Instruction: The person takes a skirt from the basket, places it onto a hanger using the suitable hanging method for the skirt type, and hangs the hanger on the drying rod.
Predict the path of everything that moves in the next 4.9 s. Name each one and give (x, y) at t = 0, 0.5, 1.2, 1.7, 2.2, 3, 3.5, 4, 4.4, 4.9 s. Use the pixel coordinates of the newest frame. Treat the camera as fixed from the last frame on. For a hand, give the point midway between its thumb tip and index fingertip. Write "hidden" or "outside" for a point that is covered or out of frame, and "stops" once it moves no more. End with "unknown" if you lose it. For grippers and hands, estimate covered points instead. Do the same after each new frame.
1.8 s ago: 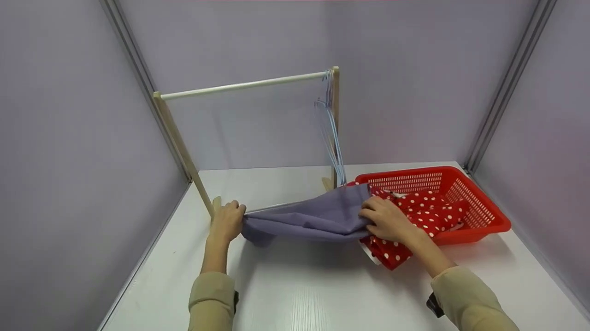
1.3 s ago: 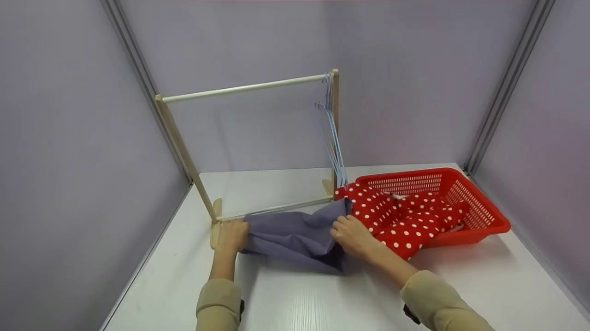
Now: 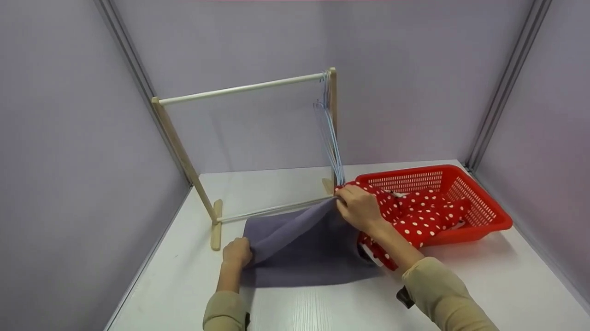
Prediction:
purple skirt: (306, 246) (301, 247) (304, 250) (304, 250) (301, 246) (301, 243) (305, 241) (297, 239) (277, 236) (259, 241)
left hand: (243, 250) (245, 216) (305, 222) (302, 212) (289, 197) (292, 193) (269, 234) (218, 235) (189, 203) (178, 189)
right hand: (335, 198) (329, 196) (311, 210) (313, 212) (320, 222) (310, 203) (319, 187) (326, 179) (322, 184) (318, 202)

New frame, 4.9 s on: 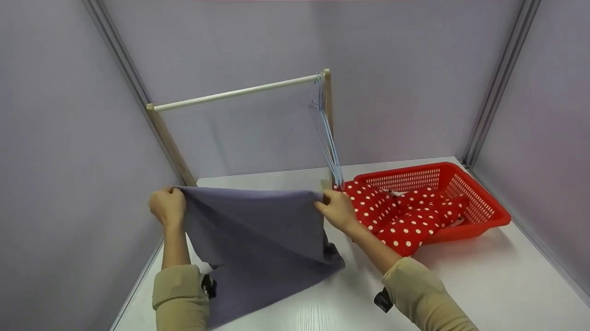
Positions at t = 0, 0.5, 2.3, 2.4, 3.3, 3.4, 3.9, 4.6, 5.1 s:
left hand: (175, 195) (180, 179) unknown
right hand: (316, 204) (308, 214) (315, 231) (313, 226) (306, 265) (311, 262) (321, 245) (323, 254) (317, 270)

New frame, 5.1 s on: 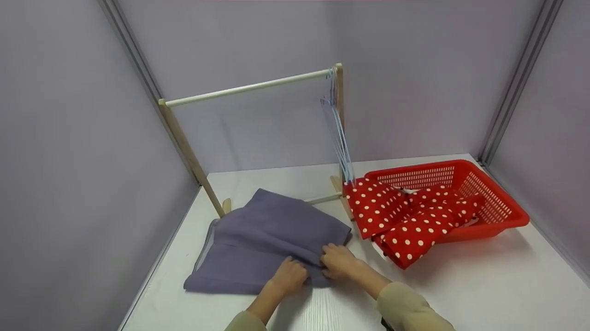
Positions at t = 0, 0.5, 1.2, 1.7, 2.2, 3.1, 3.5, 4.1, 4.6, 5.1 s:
light blue wire hanger: (339, 136) (339, 136) (339, 136) (339, 136) (339, 136) (339, 136) (339, 136) (340, 137) (335, 132) (327, 126)
left hand: (302, 282) (299, 279) (288, 291) (298, 294) (312, 292) (314, 285) (302, 284) stops
right hand: (326, 267) (331, 266) (336, 260) (336, 252) (341, 252) (336, 251) (321, 210) (343, 158) (339, 144) (334, 147)

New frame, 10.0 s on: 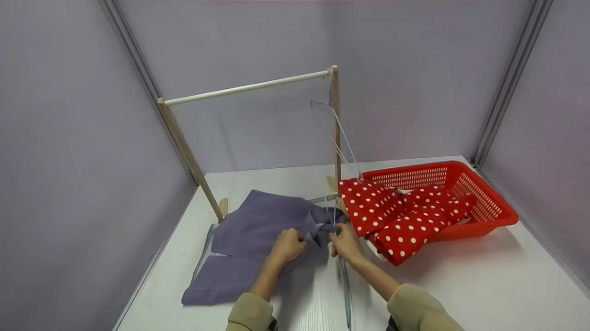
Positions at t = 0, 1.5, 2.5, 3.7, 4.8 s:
purple skirt: (260, 241) (267, 249) (268, 250) (269, 250) (280, 253)
light blue wire hanger: (339, 255) (317, 258) (313, 256) (302, 251) (283, 254)
left hand: (298, 244) (308, 273) (315, 248) (302, 225) (281, 229)
right hand: (332, 229) (321, 224) (312, 224) (326, 255) (344, 259)

